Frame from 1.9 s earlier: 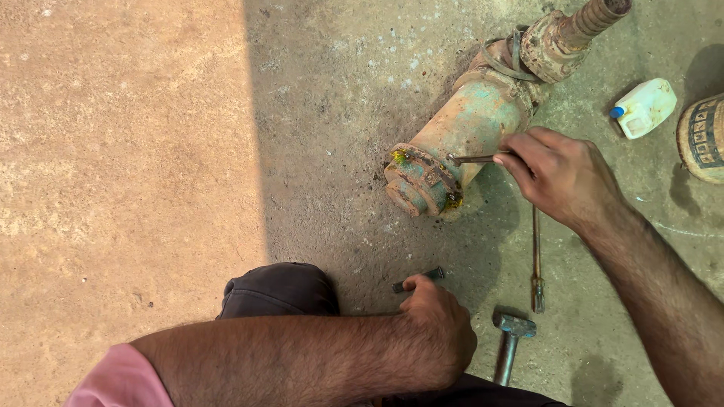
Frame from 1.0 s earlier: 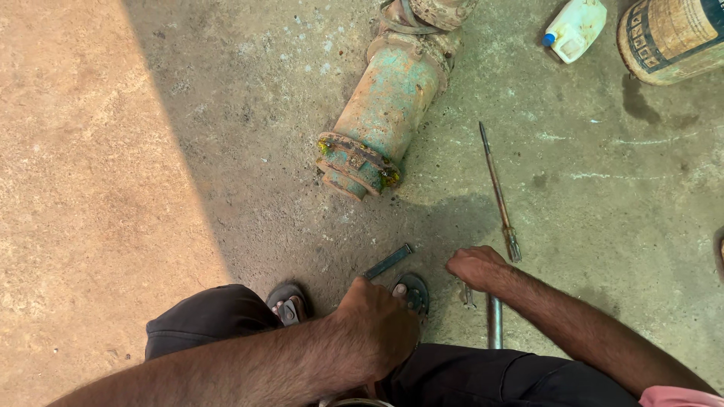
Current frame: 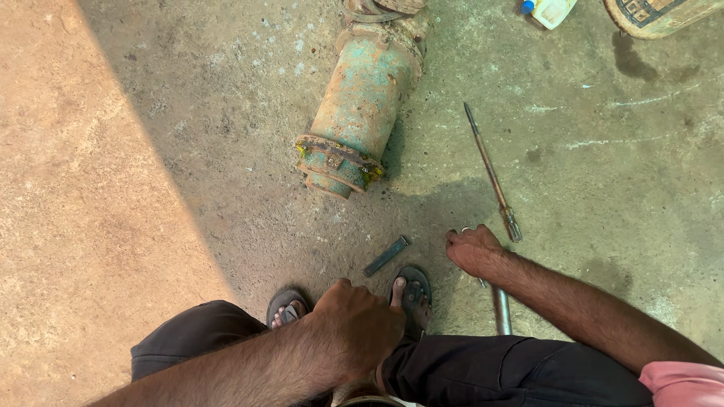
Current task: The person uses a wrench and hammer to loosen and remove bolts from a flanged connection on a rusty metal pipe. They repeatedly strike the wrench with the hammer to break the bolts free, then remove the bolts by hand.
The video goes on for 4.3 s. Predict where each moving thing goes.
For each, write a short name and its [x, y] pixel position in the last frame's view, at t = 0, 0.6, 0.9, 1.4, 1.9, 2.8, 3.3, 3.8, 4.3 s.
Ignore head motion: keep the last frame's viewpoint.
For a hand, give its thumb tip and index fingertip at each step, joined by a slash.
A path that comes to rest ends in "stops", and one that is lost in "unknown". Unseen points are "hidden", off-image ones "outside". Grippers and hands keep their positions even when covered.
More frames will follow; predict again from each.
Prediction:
rusty flanged pump body: [362, 96] [362, 96] [362, 96] [362, 96] [369, 92] [385, 96] [383, 107] [384, 115] [384, 115]
open-ended wrench: [472, 260] [471, 261] [459, 266] [453, 263] stops
small sledge hammer: [501, 303] [501, 303] [501, 303] [501, 303] [501, 303] [501, 303] [501, 303] [501, 303] [502, 276]
left hand: [374, 351]/[387, 302] [370, 343]/[378, 306] [361, 323]/[361, 306] [297, 215]/[290, 201] [357, 196]/[318, 169] [397, 241]/[366, 201] [407, 254]/[393, 207] [378, 237]/[379, 225] [397, 250]/[392, 233]
right hand: [469, 261]/[458, 247] [469, 261]/[449, 241] [460, 251]/[434, 234] [430, 230]/[417, 199] [390, 138]/[407, 98] [403, 44]/[375, 69] [483, 127]/[463, 135] [466, 227]/[469, 225] [486, 279]/[517, 266]

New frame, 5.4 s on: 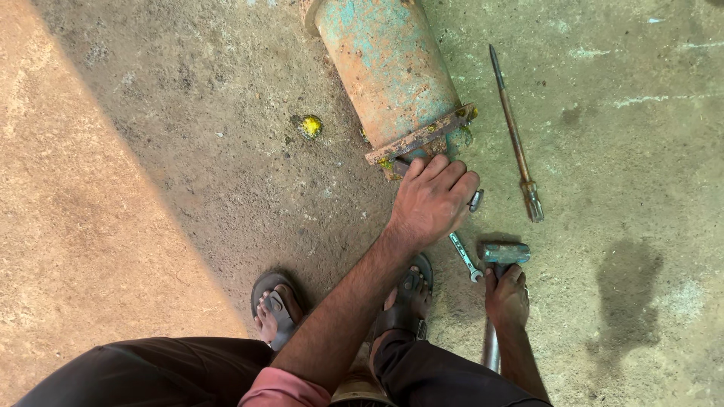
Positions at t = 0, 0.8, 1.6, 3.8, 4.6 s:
small sledge hammer: [502, 265] [549, 250] [543, 249] [501, 242] [519, 255]
flat steel chisel: [438, 183] [437, 189] [437, 183] [420, 183] [437, 187]
left hand: [462, 200]/[468, 182] [455, 192]/[460, 181] [454, 183]/[460, 172] [442, 179]/[443, 167] [463, 200]/[469, 180]
right hand: [483, 259]/[521, 251] [510, 263]/[519, 244] [494, 272]/[514, 254] [475, 258]/[483, 256] [481, 268]/[489, 268]

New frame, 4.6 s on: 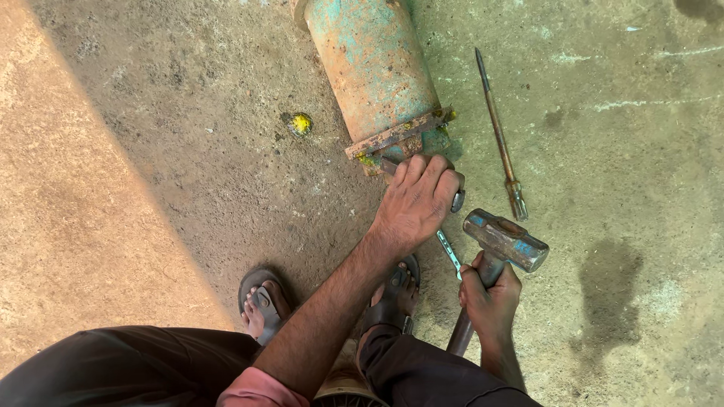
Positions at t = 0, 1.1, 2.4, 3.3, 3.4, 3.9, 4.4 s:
small sledge hammer: [499, 250] [518, 260] [486, 252] [459, 247] [470, 254] [487, 249] [490, 253]
flat steel chisel: [421, 183] [409, 175] [408, 178] [400, 180] [412, 184] [416, 179] [411, 176]
left hand: [446, 196]/[451, 177] [422, 189]/[425, 172] [430, 189]/[433, 177] [413, 191]/[413, 178] [425, 195]/[425, 183] [432, 188]/[436, 178] [429, 179]/[431, 170]
right hand: [465, 265]/[472, 265] [489, 257]/[506, 250] [457, 266]/[464, 264] [443, 263]/[447, 255] [444, 268]/[449, 264] [456, 266]/[460, 269] [460, 267]/[465, 268]

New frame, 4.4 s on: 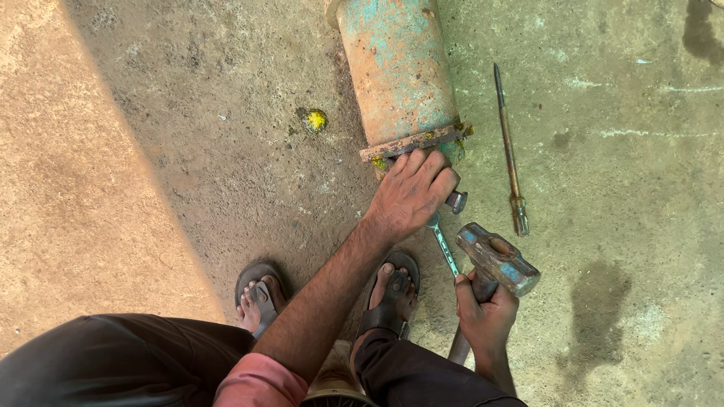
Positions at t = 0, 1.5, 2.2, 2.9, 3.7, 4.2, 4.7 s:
small sledge hammer: [494, 266] [485, 260] [473, 252] [483, 265] [462, 252] [488, 260] [483, 263]
flat steel chisel: [425, 183] [427, 181] [419, 181] [419, 184] [405, 171] [429, 191] [418, 187]
left hand: [444, 188]/[446, 179] [444, 190]/[450, 179] [434, 192]/[438, 182] [439, 193]/[443, 181] [415, 184]/[421, 169] [451, 203]/[455, 196] [436, 198]/[442, 190]
right hand: [463, 278]/[468, 279] [454, 276]/[459, 281] [460, 268]/[474, 251] [452, 277]/[458, 282] [440, 269]/[443, 276] [454, 276]/[462, 278] [451, 277]/[456, 280]

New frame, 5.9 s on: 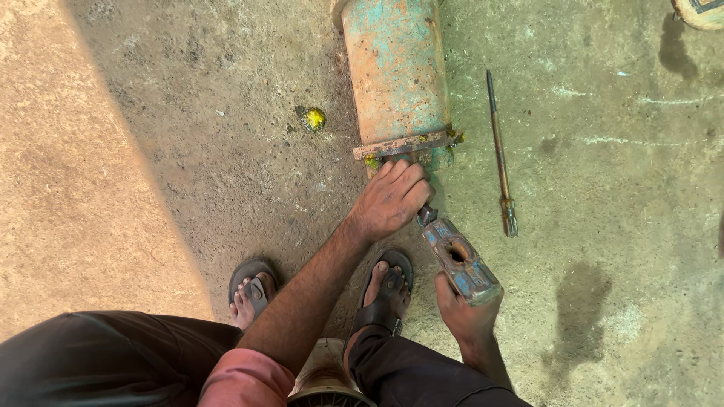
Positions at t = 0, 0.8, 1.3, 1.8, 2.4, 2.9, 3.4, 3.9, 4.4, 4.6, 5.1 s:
small sledge hammer: [460, 263] [552, 329] [494, 280] [481, 273] [506, 292] [479, 272] [480, 268] [443, 273] [451, 277] [474, 281] [493, 288]
flat steel chisel: [406, 190] [408, 187] [406, 190] [414, 188] [408, 187] [397, 188] [436, 202] [395, 220] [379, 219] [378, 223] [388, 217]
left hand: [425, 201]/[425, 192] [427, 195]/[428, 188] [425, 201]/[428, 192] [434, 195]/[435, 187] [427, 193]/[428, 185] [418, 199]/[418, 190] [450, 212]/[453, 202] [391, 224]/[389, 216] [374, 215]/[375, 213] [373, 219]/[376, 215] [385, 217]/[390, 211]
right hand: [445, 272]/[449, 262] [499, 294]/[522, 291] [457, 279]/[473, 262] [451, 280]/[465, 266] [478, 287]/[497, 278] [449, 274]/[461, 260] [448, 280]/[454, 281] [428, 294]/[432, 291] [433, 296]/[434, 292] [450, 294]/[452, 287] [471, 291]/[473, 292]

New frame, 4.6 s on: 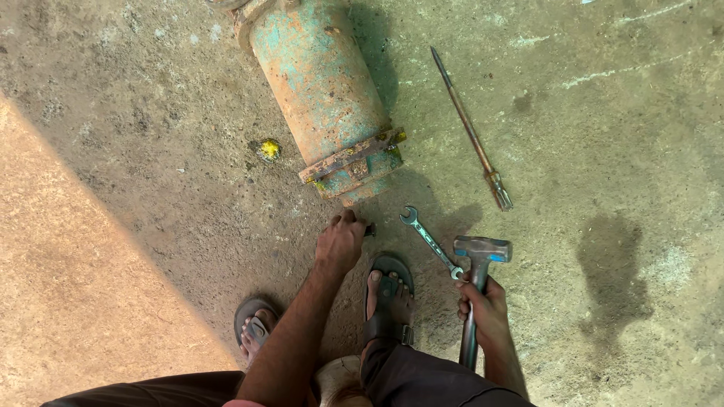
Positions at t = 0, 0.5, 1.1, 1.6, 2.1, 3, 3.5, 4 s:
small sledge hammer: [481, 263] [504, 266] [504, 268] [504, 270] [502, 270] stops
flat steel chisel: [365, 230] [372, 222] [414, 209] [410, 204] [423, 209] [410, 220] [414, 232] [295, 186]
left hand: [358, 227]/[362, 222] [368, 223]/[373, 215] [404, 193]/[417, 182] [395, 184]/[412, 178] [410, 190]/[424, 184] [437, 208]/[438, 207] [444, 218]/[445, 218] [320, 149]/[320, 142]
right hand: [458, 283]/[460, 274] [480, 275]/[483, 275] [473, 276]/[477, 275] [471, 274]/[474, 271] [468, 273]/[472, 274] [467, 271]/[471, 273] [467, 269]/[471, 272] [464, 274]/[471, 288]

